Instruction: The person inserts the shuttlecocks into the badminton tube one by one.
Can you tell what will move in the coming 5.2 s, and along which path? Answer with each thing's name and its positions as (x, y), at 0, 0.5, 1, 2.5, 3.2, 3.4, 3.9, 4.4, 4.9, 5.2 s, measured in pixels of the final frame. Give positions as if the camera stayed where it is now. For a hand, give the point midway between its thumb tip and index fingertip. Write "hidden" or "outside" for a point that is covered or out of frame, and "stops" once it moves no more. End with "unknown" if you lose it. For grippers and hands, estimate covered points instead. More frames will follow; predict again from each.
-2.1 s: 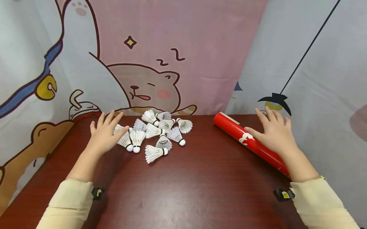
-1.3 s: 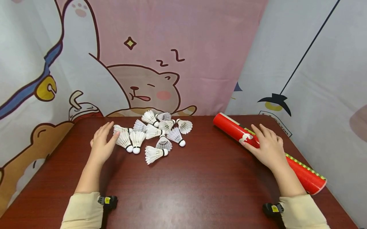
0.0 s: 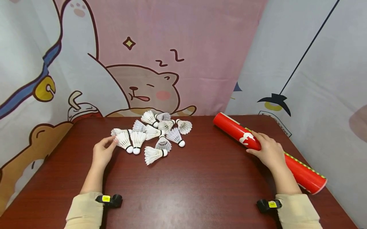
red badminton tube: (263, 149) (263, 151) hidden (259, 146) (254, 152) (254, 152) (253, 153) (252, 153) stops
white feather shuttlecock: (124, 142) (125, 144) (125, 144) (131, 128) (142, 125) (147, 126) (158, 121) (170, 120) (177, 121) (180, 124)
left hand: (119, 139) (119, 141) (121, 141) (124, 127) (135, 125) (140, 125) (152, 122) (163, 120) (170, 122) (173, 125)

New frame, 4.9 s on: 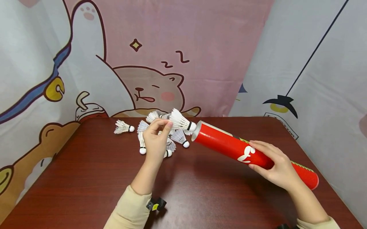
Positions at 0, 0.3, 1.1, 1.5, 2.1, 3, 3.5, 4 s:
white feather shuttlecock: (182, 122) (184, 124) (191, 131) (193, 132) (195, 135) hidden hidden hidden
left hand: (175, 123) (178, 125) (189, 133) (193, 137) (198, 141) (199, 148) (197, 145) (170, 128)

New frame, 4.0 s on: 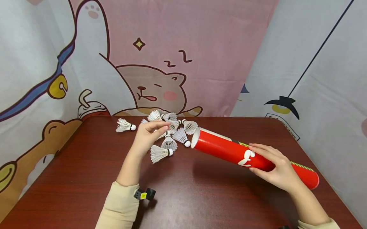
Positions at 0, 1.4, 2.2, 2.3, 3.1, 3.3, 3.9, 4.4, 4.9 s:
white feather shuttlecock: (146, 140) (146, 140) (145, 144) (146, 145) (148, 142) (148, 136) (161, 129) (176, 130) (186, 132)
left hand: (172, 126) (149, 130) (144, 135) (144, 136) (145, 136) (144, 131) (155, 124) (169, 126) (179, 130)

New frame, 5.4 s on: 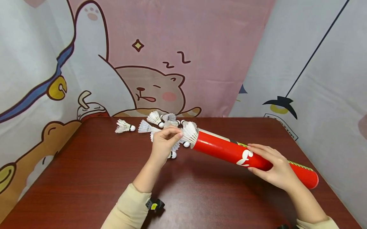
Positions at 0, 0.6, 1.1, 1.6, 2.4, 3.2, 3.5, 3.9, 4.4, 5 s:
left hand: (187, 134) (195, 141) (198, 145) (198, 147) (198, 149) (147, 121) (130, 120) (119, 125) (117, 130) (119, 130)

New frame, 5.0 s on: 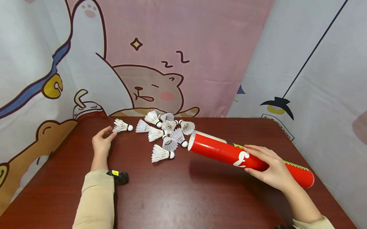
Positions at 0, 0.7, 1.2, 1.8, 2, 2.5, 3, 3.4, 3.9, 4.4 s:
white feather shuttlecock: (122, 126) (122, 128) (121, 130) (124, 128) (126, 126) (134, 119) (149, 113) (163, 116) (180, 126) (187, 132)
left hand: (116, 129) (119, 133) (119, 134) (120, 133) (122, 130) (129, 123) (143, 119) (155, 122) (172, 132) (182, 139)

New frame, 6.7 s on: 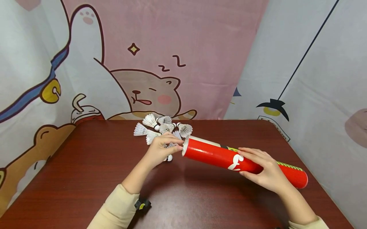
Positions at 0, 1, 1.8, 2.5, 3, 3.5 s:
left hand: (186, 146) (150, 126) (139, 130) (138, 131) stops

